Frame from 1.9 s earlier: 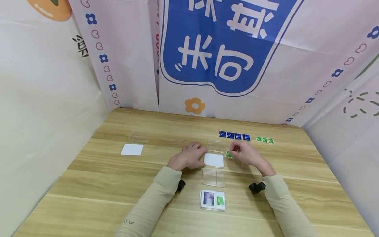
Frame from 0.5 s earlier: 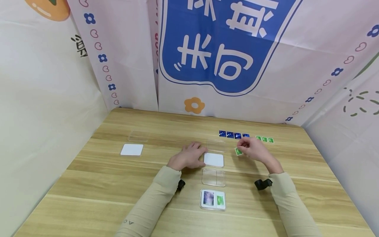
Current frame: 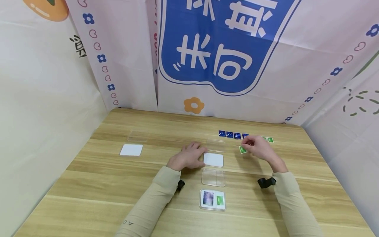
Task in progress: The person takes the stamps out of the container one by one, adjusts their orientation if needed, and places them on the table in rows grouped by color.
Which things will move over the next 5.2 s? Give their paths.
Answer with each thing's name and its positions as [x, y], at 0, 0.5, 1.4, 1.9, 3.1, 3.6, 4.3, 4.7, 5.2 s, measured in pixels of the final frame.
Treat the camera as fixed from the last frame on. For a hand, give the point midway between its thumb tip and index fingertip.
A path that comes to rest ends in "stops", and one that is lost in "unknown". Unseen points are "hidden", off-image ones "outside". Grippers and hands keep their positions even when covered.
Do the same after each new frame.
green stamp with white border: [243, 150] [248, 149] [256, 147] [259, 145] [263, 147] [265, 146] [266, 143] [267, 143] [270, 142]
right hand: [237, 146] [243, 145] [250, 142] [254, 142] [257, 142] [259, 142] [260, 139] [262, 138] [266, 138]

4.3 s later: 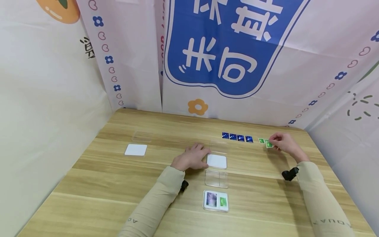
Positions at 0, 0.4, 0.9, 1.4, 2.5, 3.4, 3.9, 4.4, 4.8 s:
green stamp with white border: [269, 145] [271, 145] [274, 144] [278, 143] stops
right hand: [264, 141] [266, 141] [269, 140] [273, 139] stops

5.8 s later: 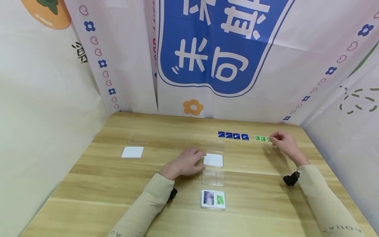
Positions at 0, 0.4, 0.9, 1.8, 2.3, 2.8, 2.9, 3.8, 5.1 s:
left hand: [200, 160] [200, 163] [198, 166] [200, 176] [199, 182] [200, 188] [200, 189] [200, 194] [201, 196]
right hand: [264, 137] [255, 138] [244, 144] [224, 161] [215, 174] [210, 183] [209, 185] [206, 194] [206, 194]

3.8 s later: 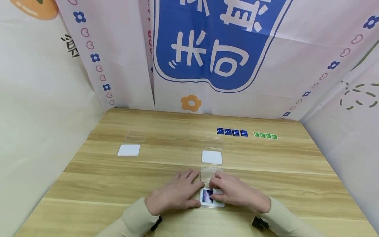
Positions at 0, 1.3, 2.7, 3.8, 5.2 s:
glossy dark blue stamp: [207, 196] [207, 197] [208, 192] [211, 181] [211, 166]
right hand: [205, 193] [205, 193] [208, 190] [212, 181] [211, 165]

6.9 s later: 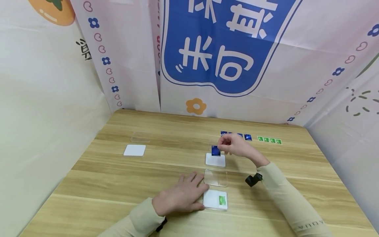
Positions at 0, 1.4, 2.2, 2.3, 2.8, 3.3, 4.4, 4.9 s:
glossy dark blue stamp: [216, 151] [214, 139] [214, 134] stops
right hand: [213, 148] [212, 136] [212, 131] stops

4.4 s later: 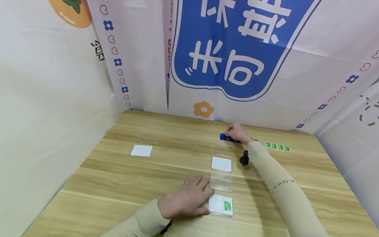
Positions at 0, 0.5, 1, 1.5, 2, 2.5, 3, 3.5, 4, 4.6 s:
right hand: [220, 134] [220, 134] [220, 134] [220, 134] [225, 135] [225, 137] [224, 139] [226, 143] [226, 147] [226, 153]

